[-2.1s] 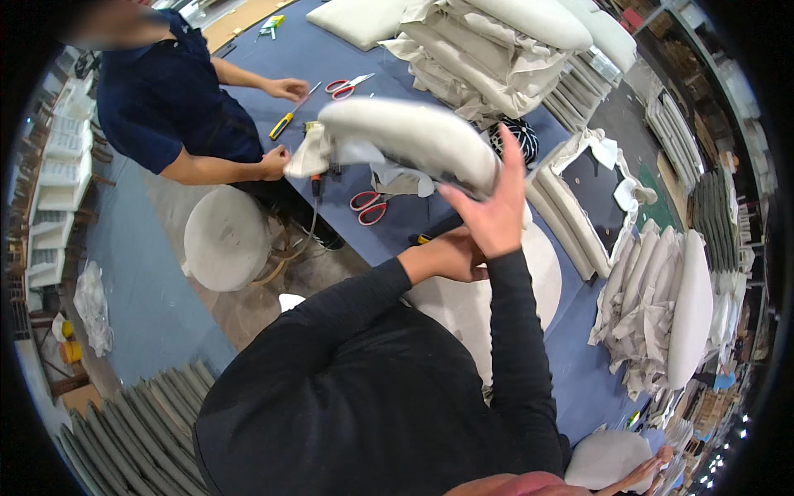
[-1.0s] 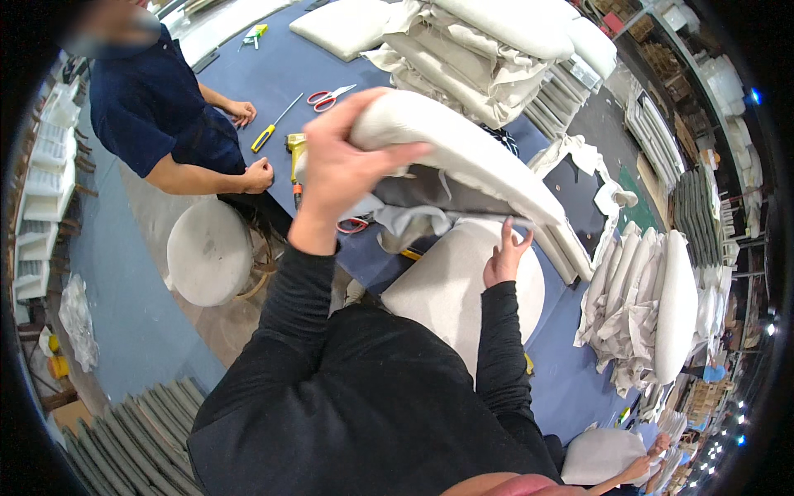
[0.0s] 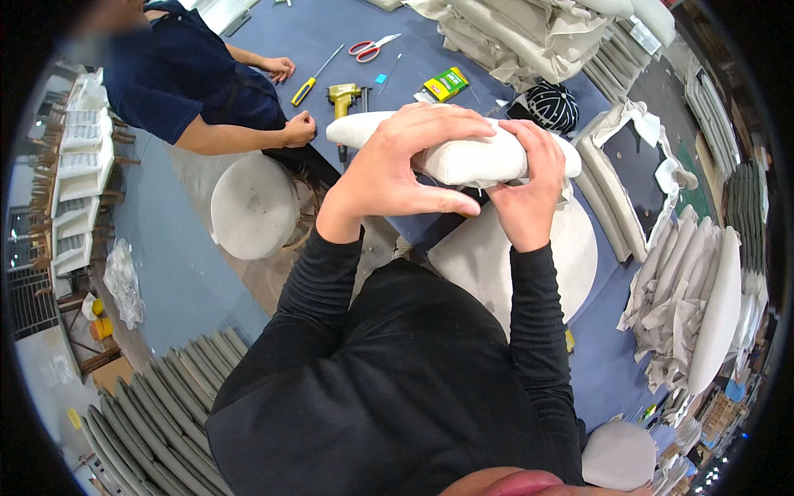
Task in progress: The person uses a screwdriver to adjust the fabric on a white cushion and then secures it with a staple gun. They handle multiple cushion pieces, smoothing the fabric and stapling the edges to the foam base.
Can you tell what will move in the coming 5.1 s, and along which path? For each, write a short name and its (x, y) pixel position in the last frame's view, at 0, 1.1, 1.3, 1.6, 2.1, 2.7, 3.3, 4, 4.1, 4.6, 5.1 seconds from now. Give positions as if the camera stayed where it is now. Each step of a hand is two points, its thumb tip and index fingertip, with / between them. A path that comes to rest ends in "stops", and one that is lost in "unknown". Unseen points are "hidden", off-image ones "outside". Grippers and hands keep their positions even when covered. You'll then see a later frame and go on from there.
white seat cushion with loose fabric edges and black base: (459, 149) (464, 140) (471, 150) (489, 166) (475, 135) (471, 125) (456, 99) (406, 89) (403, 88) (446, 72) (536, 90)
long thin metal needle tool: hidden hidden hidden hidden hidden hidden hidden (470, 170) (469, 172) (516, 196) (575, 254)
left hand: (467, 209)/(484, 134) (544, 216)/(532, 109) (480, 139)/(483, 96) (464, 148)/(467, 121) (524, 200)/(532, 143) (452, 112)/(446, 59) (488, 69)/(495, 16) (373, 93)/(355, 45) (368, 93)/(344, 45) (400, 120)/(391, 52) (542, 163)/(568, 133)
right hand: (488, 169)/(506, 128) (518, 181)/(545, 142) (530, 186)/(555, 151) (544, 189)/(570, 162) (538, 170)/(559, 132) (508, 150)/(537, 113) (505, 107)/(539, 73) (479, 187)/(485, 182) (472, 184)/(480, 181) (511, 207)/(513, 202) (582, 251)/(586, 249)

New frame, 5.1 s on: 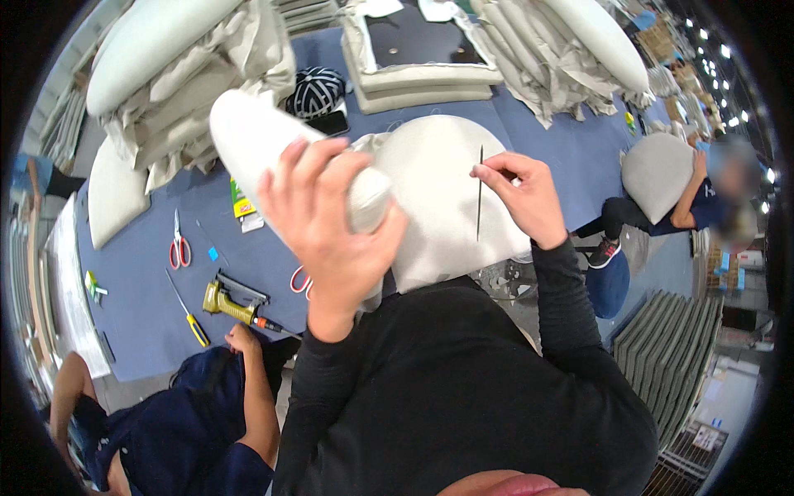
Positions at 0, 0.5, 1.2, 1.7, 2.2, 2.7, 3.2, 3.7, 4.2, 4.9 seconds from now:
white seat cushion with loose fabric edges and black base: (298, 167) (289, 189) (284, 192) (283, 187) (282, 185) (281, 177) (269, 237) (284, 237) (288, 248) (123, 259)
long thin metal needle tool: (480, 192) (393, 198) (373, 208) (386, 200) (399, 186) hidden hidden hidden hidden hidden
left hand: (380, 199)/(365, 162) (395, 188)/(381, 154) (397, 191)/(379, 153) (396, 187)/(378, 150) (388, 194)/(376, 155) (389, 193)/(364, 147) (291, 291)/(216, 307) (251, 286)/(194, 298) (222, 252)/(171, 259) (83, 280)/(61, 300)
right hand: (479, 176)/(478, 168) (432, 191)/(413, 178) (410, 190)/(422, 185) (408, 183)/(414, 178) (400, 187)/(405, 185) (498, 123)/(502, 130) (480, 254)/(481, 254) (473, 250)/(472, 251) (500, 329)/(499, 334) (476, 314)/(475, 314)

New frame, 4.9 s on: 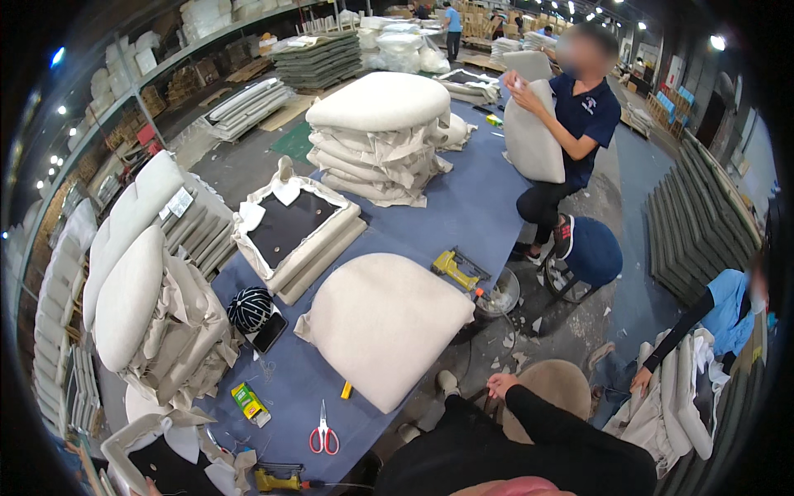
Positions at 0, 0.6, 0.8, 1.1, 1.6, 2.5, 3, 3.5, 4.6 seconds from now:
white seat cushion with loose fabric edges and black base: (174, 465) (173, 475) outside outside outside outside outside outside hidden
long thin metal needle tool: hidden (428, 347) (399, 348) (405, 360) (398, 324) (384, 317) stops
left hand: (148, 478)/(135, 494) (152, 450)/(141, 447) (273, 413)/(265, 405) (384, 413)/(371, 406) (381, 380)/(353, 367) (393, 423)/(374, 424) (446, 478)/(444, 484) (391, 452)/(384, 457) (279, 269)/(248, 264)
right hand: (485, 384)/(485, 385) (430, 325)/(430, 326) (403, 324)/(401, 326) (405, 337)/(406, 343) (394, 304)/(400, 307) (355, 272)/(369, 276) (305, 239)/(307, 252) (319, 252)/(326, 265) (337, 219)/(342, 213)

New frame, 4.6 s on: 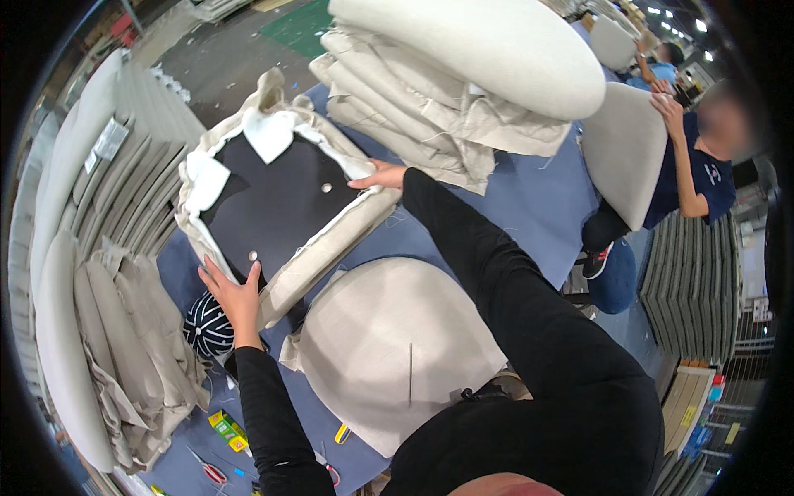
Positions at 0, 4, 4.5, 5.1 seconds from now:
long thin metal needle tool: (411, 374) (438, 356) hidden hidden
yellow pneumatic staple gun: (504, 300) (504, 300) (491, 299) (495, 281)
right hand: (348, 186)/(353, 165) (441, 351)/(436, 345) (498, 309)/(498, 301) (498, 306)/(502, 287)

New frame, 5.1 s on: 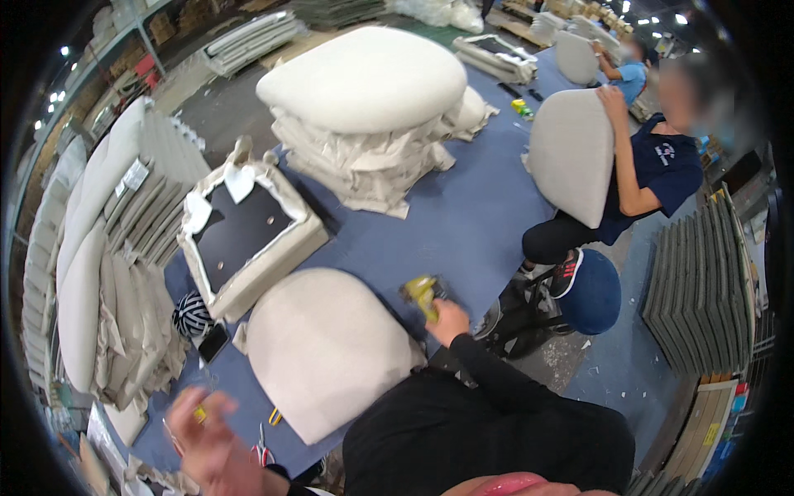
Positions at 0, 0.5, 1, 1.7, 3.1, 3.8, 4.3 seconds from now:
yellow pneumatic staple gun: (426, 298) (446, 287) (446, 287) (446, 287) hidden hidden hidden
left hand: outside/(210, 436) (364, 420)/(340, 393) (348, 417)/(334, 402) (288, 414)/(303, 411) (310, 460)/(302, 466) (124, 446)/(116, 457) unknown
right hand: (429, 321)/(434, 304) (390, 328)/(397, 293) (373, 302)/(376, 273) (316, 412)/(305, 402) (357, 387)/(331, 348) (373, 379)/(344, 332) (375, 380)/(344, 330)

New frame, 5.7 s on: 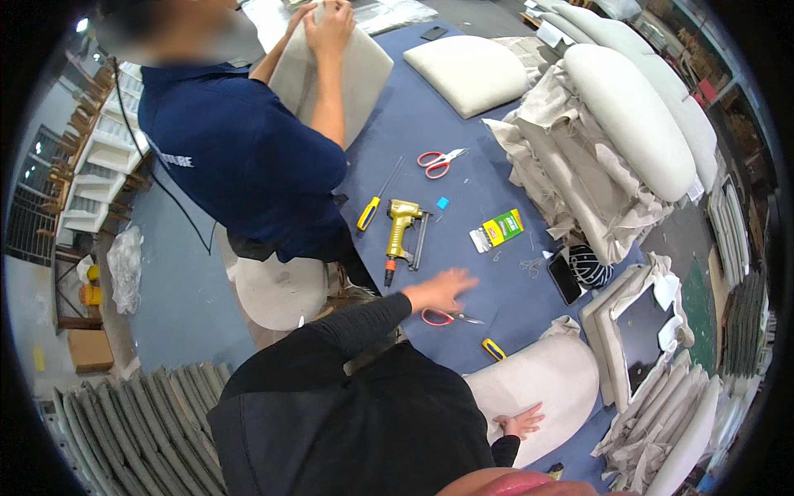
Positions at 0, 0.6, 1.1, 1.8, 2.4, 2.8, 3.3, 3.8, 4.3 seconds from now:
left hand: (460, 303)/(477, 275) (341, 9)/(308, 5) (341, 33)/(311, 13) (361, 43)/(348, 27) (448, 241)/(437, 212) (437, 239)/(434, 218) (434, 236)/(433, 219) stops

